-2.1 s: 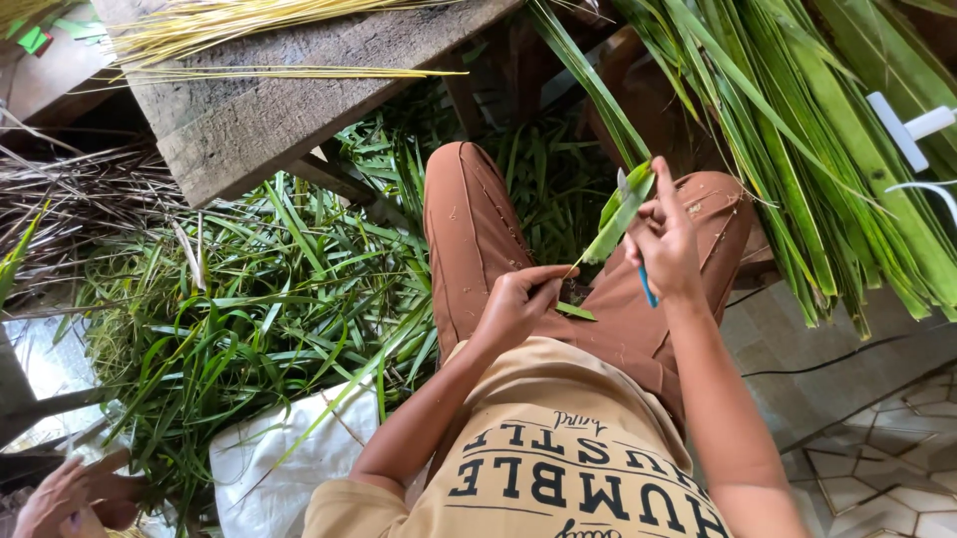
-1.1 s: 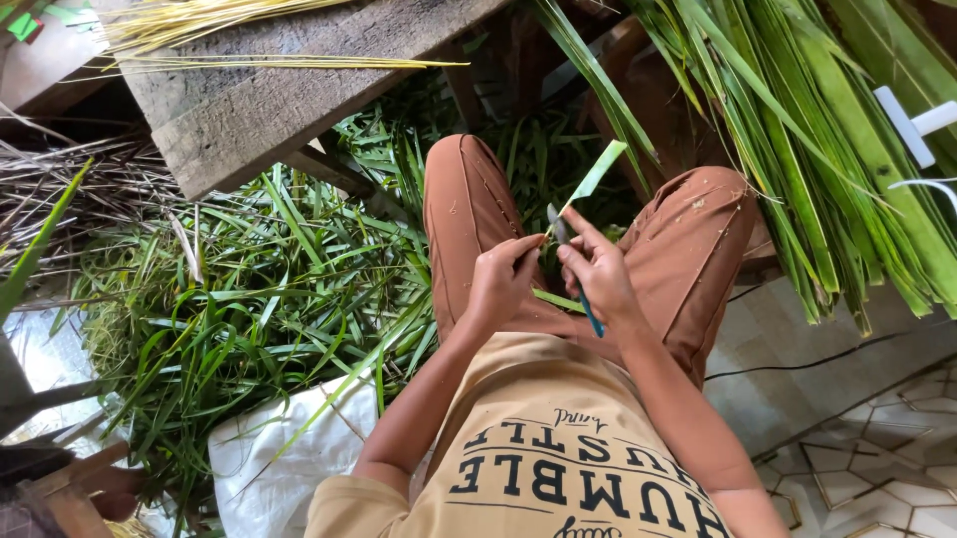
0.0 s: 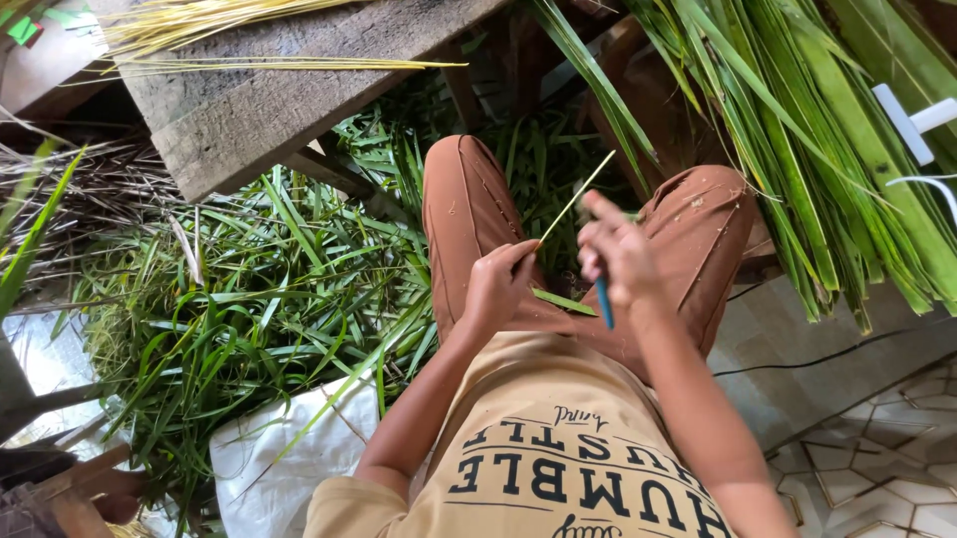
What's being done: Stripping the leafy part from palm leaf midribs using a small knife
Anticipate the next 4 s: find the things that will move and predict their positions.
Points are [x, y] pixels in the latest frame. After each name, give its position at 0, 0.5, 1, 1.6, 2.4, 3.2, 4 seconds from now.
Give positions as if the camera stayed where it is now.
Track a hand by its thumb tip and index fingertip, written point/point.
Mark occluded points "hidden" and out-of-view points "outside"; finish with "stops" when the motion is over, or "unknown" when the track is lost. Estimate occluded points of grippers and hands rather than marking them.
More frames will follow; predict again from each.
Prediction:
small knife with blue handle: [600, 276] [594, 269] [636, 237] [601, 275] [576, 297] [632, 266] [650, 246]
palm leaf midrib: [559, 218] [567, 228] [553, 238] [574, 228] [569, 220] [552, 235] [565, 254]
left hand: [531, 258]/[539, 245] [541, 266]/[551, 254] [525, 284]/[535, 272] [542, 267]/[555, 258] [540, 266]/[547, 252] [524, 279]/[531, 265] [529, 292]/[540, 281]
right hand: [588, 225]/[592, 190] [587, 228]/[582, 197] [637, 190]/[640, 155] [593, 239]/[589, 202] [562, 268]/[559, 231] [623, 220]/[625, 184] [647, 203]/[647, 165]

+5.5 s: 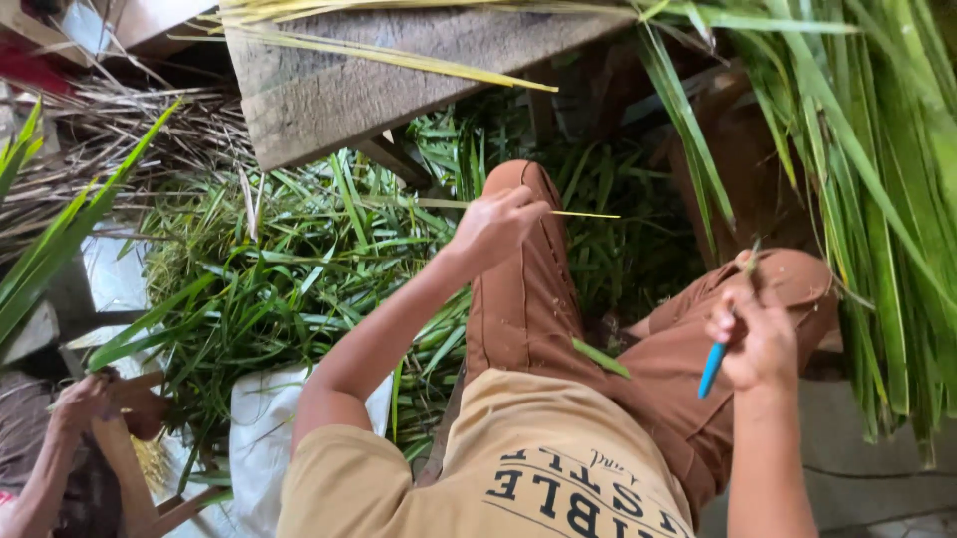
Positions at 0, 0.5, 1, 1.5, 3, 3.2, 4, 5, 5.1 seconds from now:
small knife with blue handle: [727, 326] [722, 340] [724, 282] [876, 311] [857, 327] [802, 348] [711, 336] [669, 338] [661, 326]
palm leaf midrib: [546, 212] [473, 76] hidden hidden hidden hidden hidden hidden hidden
long green palm leaflet with midrib: hidden hidden hidden hidden [834, 275] [789, 279] [705, 192] [622, 119] [670, 156]
left hand: [530, 214]/[540, 206] [501, 77]/[505, 80] [508, 101]/[522, 83] [627, 296]/[634, 283] [723, 411]/[735, 383] [684, 424]/[704, 395] [614, 306]/[638, 288] [583, 225]/[605, 211] [607, 257]/[626, 242]
right hand: [741, 286]/[747, 257] [713, 302]/[727, 267] [699, 275]/[707, 292] [852, 272]/[871, 260] [830, 294]/[808, 294] [780, 310]/[765, 310] [705, 312]/[723, 276] [664, 320]/[664, 284] [653, 322]/[653, 288]

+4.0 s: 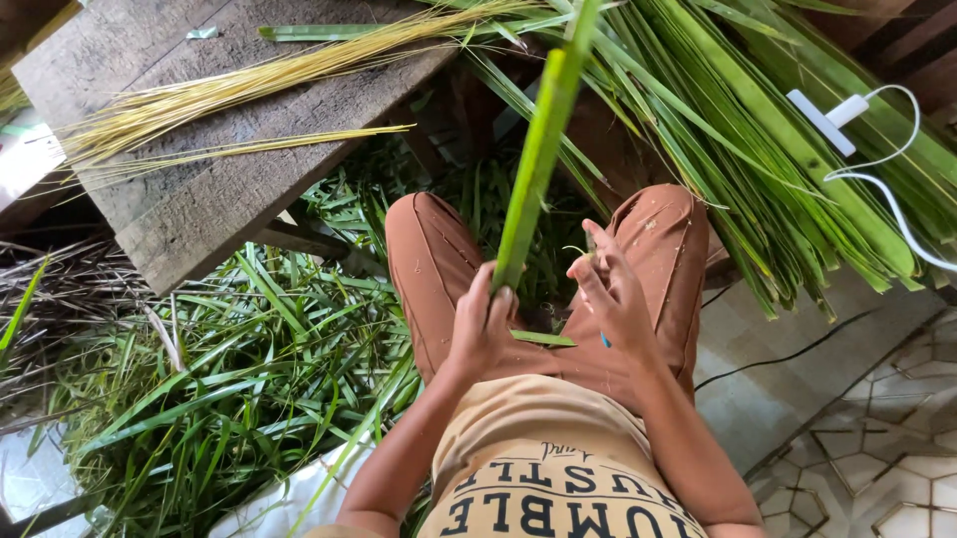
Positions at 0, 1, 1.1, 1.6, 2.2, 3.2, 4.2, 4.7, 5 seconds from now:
small knife with blue handle: [598, 284] [569, 300] [559, 292] [557, 315] [555, 300] [601, 271] [567, 281] [589, 263] [567, 277]
long green palm leaflet with midrib: [535, 164] [434, 130] [496, 145] [565, 176] [577, 183] [581, 212] [559, 238] stops
left hand: [505, 292]/[519, 268] [444, 233]/[458, 213] [484, 251]/[495, 232] [529, 283]/[528, 284] [527, 283]/[538, 289] [528, 330]/[530, 335] [519, 333]/[507, 274] [495, 325]/[500, 288] [523, 320]/[515, 255]
right hand: [581, 265]/[589, 228] [558, 286]/[547, 254] [550, 291]/[540, 261] [541, 290]/[533, 253] [553, 294]/[544, 268] [595, 234]/[595, 198] [562, 253]/[561, 215] [585, 230]/[590, 193] [565, 251]/[563, 210]

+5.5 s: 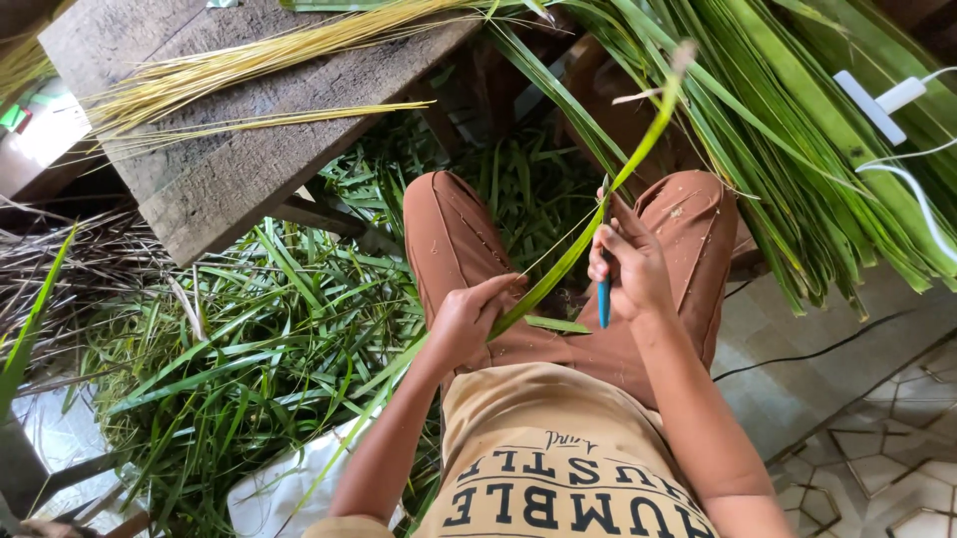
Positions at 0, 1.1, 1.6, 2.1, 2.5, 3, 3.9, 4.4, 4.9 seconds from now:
small knife with blue handle: [604, 259] [583, 276] [592, 244] [632, 221] [620, 283] [553, 300] [600, 258] [595, 261] [597, 234]
long green palm leaflet with midrib: [583, 232] [571, 239] [529, 234] [484, 218] [510, 216] [512, 243] [527, 251] [523, 251] [535, 255]
left hand: [501, 303]/[520, 275] [517, 295]/[533, 278] [444, 309]/[460, 299] [378, 295]/[393, 285] [477, 271]/[492, 257] [485, 276]/[499, 256] [458, 309]/[472, 293] [457, 314]/[466, 301] [467, 317]/[475, 304]
right hand: [602, 230]/[609, 186] [579, 247]/[581, 209] [594, 207]/[597, 172] [632, 187]/[642, 152] [581, 273]/[567, 245] [539, 287]/[530, 240] [593, 221]/[589, 188] [583, 223]/[578, 191] [594, 197]/[604, 169]

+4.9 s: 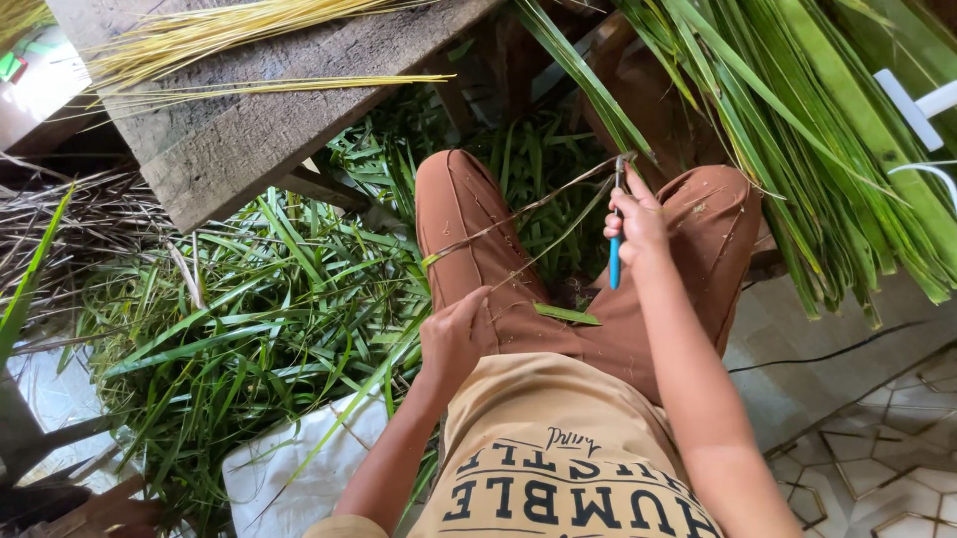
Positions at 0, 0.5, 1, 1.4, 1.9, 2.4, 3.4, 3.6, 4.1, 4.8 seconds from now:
small knife with blue handle: [616, 227] [573, 309] [647, 247] [583, 307] [570, 309] [640, 261] [607, 294] [577, 309] [571, 317] [643, 268]
long green palm leaflet with midrib: [553, 244] [568, 229] [569, 234] [580, 218] [584, 217] [575, 216] [583, 222] [590, 222] [601, 224] [598, 216]
left hand: [482, 303]/[491, 290] [537, 263]/[544, 252] [487, 298]/[502, 287] [532, 272]/[546, 258] [536, 271]/[547, 261] [519, 289]/[528, 278] [528, 269]/[530, 261] [542, 271]/[545, 259] [544, 277]/[546, 268] [526, 288]/[534, 282]
right hand: [616, 189]/[628, 160] [564, 277]/[560, 234] [647, 209]/[651, 167] [570, 274]/[562, 231] [558, 292]/[552, 245] [637, 224]/[643, 174] [590, 262]/[588, 214] [568, 285]/[565, 241] [558, 297]/[555, 252] [639, 231]/[645, 183]

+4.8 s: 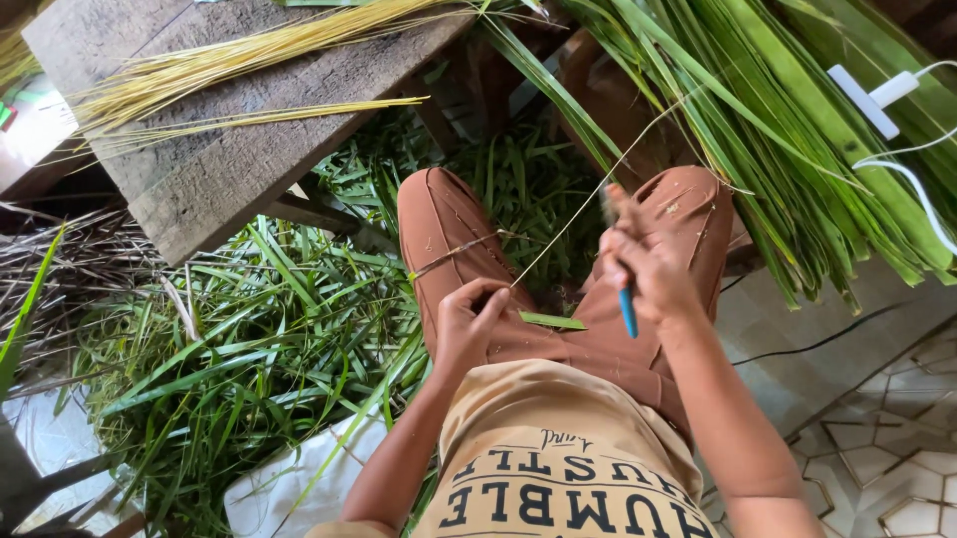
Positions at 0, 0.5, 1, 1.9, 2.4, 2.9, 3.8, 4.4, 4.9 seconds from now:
small knife with blue handle: [619, 269] [580, 287] [585, 286] [577, 290] [558, 307] [557, 314] [578, 309] [557, 322] [570, 317]
long green palm leaflet with midrib: [571, 221] [569, 225] [559, 226] [568, 228] [546, 203] [566, 211] [573, 225] [578, 250] [567, 222]
left hand: [507, 297]/[514, 290] [515, 287]/[523, 287] [504, 284]/[513, 282] [524, 287]/[529, 280] [521, 296]/[520, 267] [519, 293]/[524, 282] [522, 302]/[534, 312] [530, 296]/[527, 267] [523, 289]/[524, 255]
right hand: [612, 234]/[614, 187] [569, 264]/[561, 228] [573, 256]/[567, 211] [568, 260]/[562, 219] [546, 289]/[541, 240] [546, 293]/[536, 256] [566, 280]/[554, 247] [546, 301]/[539, 256] [563, 294]/[573, 246]

